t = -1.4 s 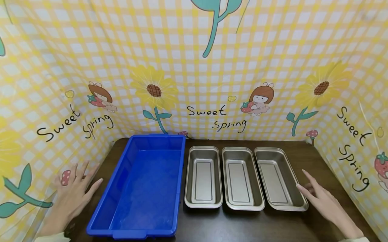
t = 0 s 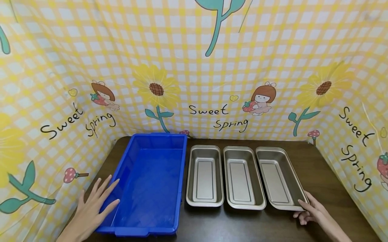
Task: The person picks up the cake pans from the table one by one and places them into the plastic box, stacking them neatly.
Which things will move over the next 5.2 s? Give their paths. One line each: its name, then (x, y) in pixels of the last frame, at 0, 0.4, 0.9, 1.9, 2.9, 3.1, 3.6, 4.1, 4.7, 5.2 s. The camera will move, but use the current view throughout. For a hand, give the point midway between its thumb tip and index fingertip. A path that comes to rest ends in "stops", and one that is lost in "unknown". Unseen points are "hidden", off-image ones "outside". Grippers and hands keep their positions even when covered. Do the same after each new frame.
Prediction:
metal loaf pan: (281, 178) (281, 178) (281, 178) (281, 178) (278, 167) (269, 165) (233, 160) (194, 158) (165, 157) (151, 161)
right hand: (289, 193) (293, 193) (296, 194) (295, 199) (292, 189) (283, 186) (246, 179) (207, 175) (178, 172) (161, 174)

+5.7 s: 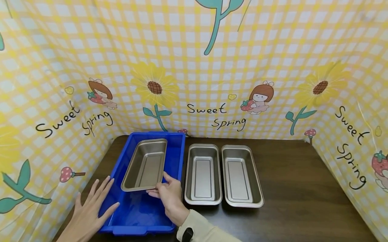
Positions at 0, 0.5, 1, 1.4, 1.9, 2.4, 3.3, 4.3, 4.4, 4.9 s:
right hand: (154, 177) (151, 178) (150, 180) (150, 187) (154, 184) (169, 176) (211, 173) (251, 182) (253, 184) (259, 189)

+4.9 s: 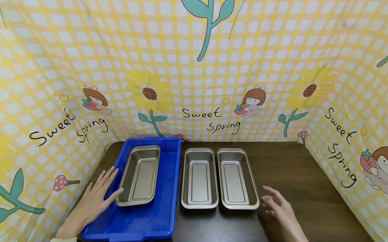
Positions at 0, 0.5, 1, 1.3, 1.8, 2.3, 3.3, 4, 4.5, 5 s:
metal loaf pan: (238, 179) (238, 179) (238, 179) (238, 178) (238, 179) (238, 179) (239, 178) (241, 169) (228, 157) (200, 151)
right hand: (255, 191) (253, 194) (249, 194) (248, 195) (249, 197) (249, 197) (251, 194) (253, 185) (240, 173) (211, 164)

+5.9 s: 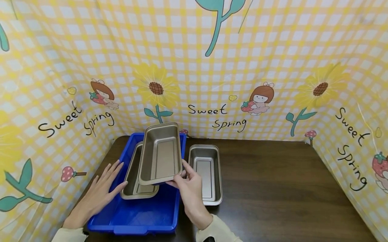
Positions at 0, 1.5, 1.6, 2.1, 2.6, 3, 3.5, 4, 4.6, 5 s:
metal loaf pan: (161, 154) (144, 166) (144, 166) (144, 167) stops
right hand: (172, 167) (151, 178) (151, 179) (150, 183) (150, 186) (148, 185) (156, 180) (170, 182) (186, 181) (197, 183)

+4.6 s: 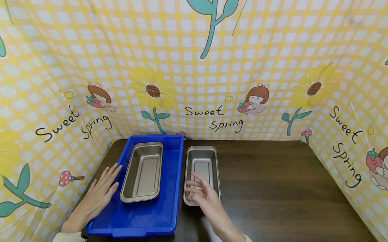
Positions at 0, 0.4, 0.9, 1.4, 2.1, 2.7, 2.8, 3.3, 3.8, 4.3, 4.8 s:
metal loaf pan: (202, 176) (202, 176) (202, 176) (202, 176) (202, 176) (202, 175) (202, 175) (202, 175) (206, 172) (204, 162) (190, 153)
right hand: (184, 181) (195, 184) (206, 188) (213, 191) (212, 191) (210, 192) (210, 192) (211, 192) (214, 189) (214, 181) (203, 172)

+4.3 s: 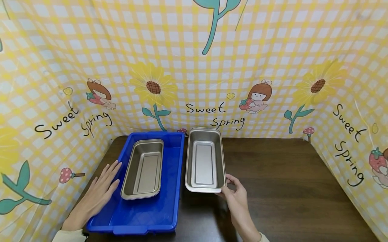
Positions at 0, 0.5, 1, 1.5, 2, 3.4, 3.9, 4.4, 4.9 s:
metal loaf pan: (205, 161) (192, 151) (171, 152) (154, 154) (143, 158) (142, 165) (142, 166) (143, 169) (143, 169)
right hand: (216, 180) (204, 170) (182, 168) (165, 169) (153, 174) (149, 178) (149, 179) (149, 181) (157, 176)

